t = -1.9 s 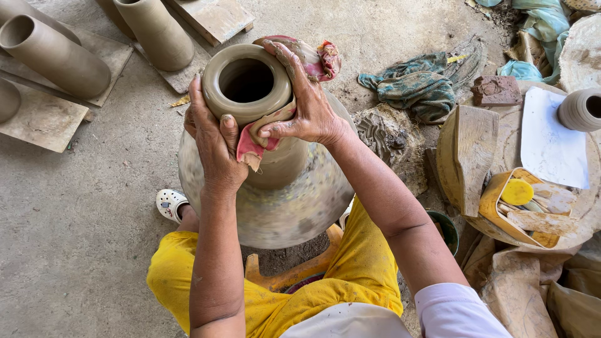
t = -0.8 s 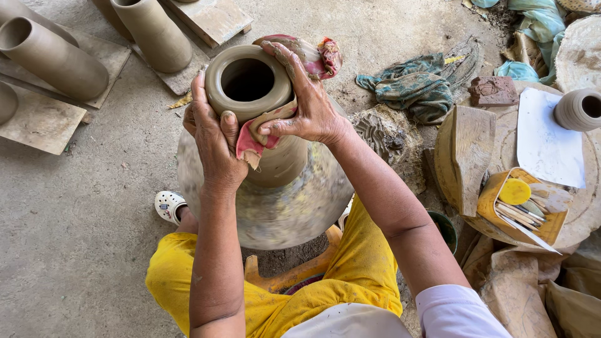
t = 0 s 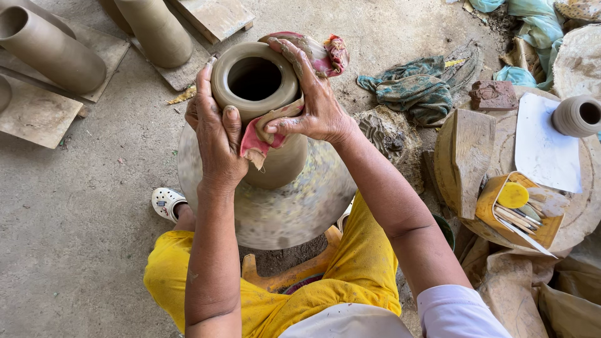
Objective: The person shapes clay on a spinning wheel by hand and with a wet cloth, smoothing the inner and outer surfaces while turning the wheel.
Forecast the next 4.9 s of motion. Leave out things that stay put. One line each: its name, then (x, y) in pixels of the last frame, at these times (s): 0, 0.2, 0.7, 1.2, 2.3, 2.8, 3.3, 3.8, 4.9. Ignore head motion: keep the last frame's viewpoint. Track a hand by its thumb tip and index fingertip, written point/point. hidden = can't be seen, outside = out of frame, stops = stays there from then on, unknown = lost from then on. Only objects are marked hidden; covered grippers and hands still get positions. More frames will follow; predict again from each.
clay-stained red cloth: (266, 132) (265, 132) (266, 134) (268, 133) (271, 133) (271, 129) (268, 128) (267, 130) outside
left hand: (231, 107)/(205, 65) (233, 107)/(203, 64) (210, 119)/(190, 79) (211, 202)/(186, 221) (234, 135)/(194, 84) (237, 111)/(206, 69) (232, 107)/(205, 68) (231, 105)/(206, 68) (194, 154)/(170, 114)
right hand: (265, 133)/(276, 40) (263, 134)/(275, 42) (265, 133)/(276, 43) (270, 133)/(281, 44) (270, 133)/(273, 44) (269, 132)/(272, 39) (267, 128)/(271, 40) (267, 130)/(268, 42) (229, 52)/(254, 30)

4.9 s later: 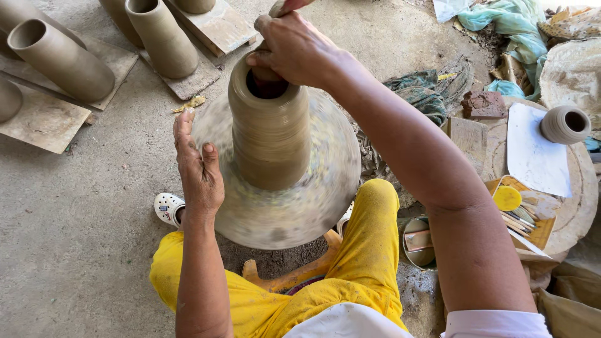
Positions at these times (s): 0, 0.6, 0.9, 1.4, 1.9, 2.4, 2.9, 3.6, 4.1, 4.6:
clay-stained red cloth: (280, 11) (251, 17) (251, 18) (246, 17) (246, 18) (249, 18) (252, 21) (257, 22) (253, 24) (253, 25)
left hand: (210, 146)/(187, 111) (215, 153)/(191, 121) (215, 153)/(192, 122) (217, 154)/(193, 123) (218, 154)/(195, 124) (219, 154)/(194, 124) (218, 154)/(193, 124) (194, 160)/(161, 164) (318, 253)/(314, 246) (319, 254)/(306, 243)
right hand: (244, 57)/(266, 38) (264, 59)/(269, 60) (265, 54)/(270, 51) (259, 51)/(266, 50) (261, 56)/(269, 54) (265, 55)/(271, 53) (265, 55)/(271, 50) (270, 56)/(277, 53) stops

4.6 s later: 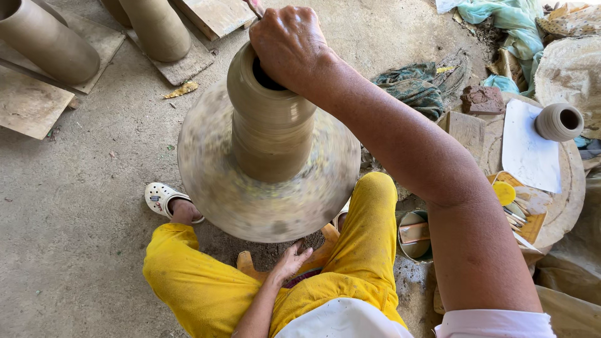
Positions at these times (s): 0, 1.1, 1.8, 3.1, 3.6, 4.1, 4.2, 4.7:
clay-stained red cloth: (254, 8) (256, 4) (254, 8) (262, 6) (256, 6) (325, 42) stops
left hand: (314, 247)/(300, 236) (232, 208)/(221, 215) (320, 243)/(314, 237) (319, 245)/(313, 238) stops

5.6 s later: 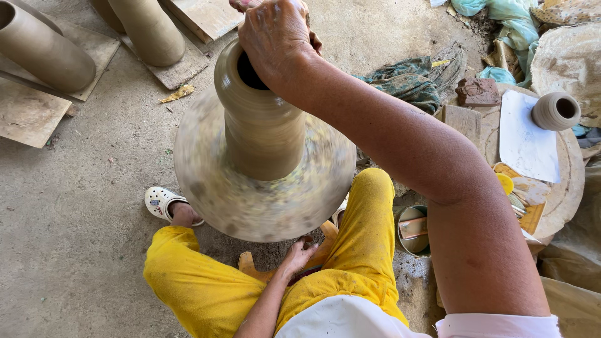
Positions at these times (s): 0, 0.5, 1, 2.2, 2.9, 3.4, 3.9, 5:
tall clay vase: (263, 110) (267, 111) (252, 105) (252, 105) (260, 98) (260, 99) (263, 99) (259, 97)
clay-stained red cloth: (244, 6) (253, 3) hidden (304, 140) (274, 145) (283, 140) stops
left hand: (318, 244)/(313, 238) (319, 242)/(312, 236) (317, 240)/(308, 230) (269, 197)/(263, 190) (226, 209)/(223, 212) (248, 138)/(215, 102) (249, 117)/(218, 80) (237, 115)/(213, 88)

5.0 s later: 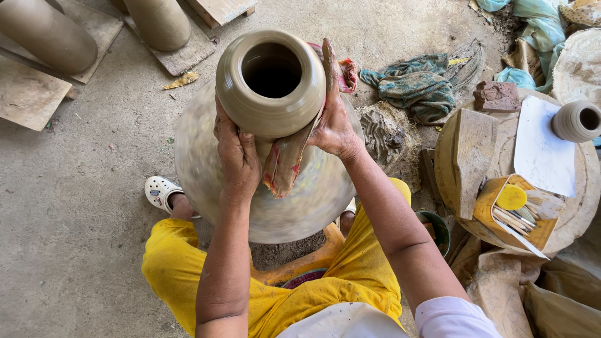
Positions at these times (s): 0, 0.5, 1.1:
right hand: (297, 147)/(331, 48) (287, 146)/(332, 50) (282, 146)/(331, 51)

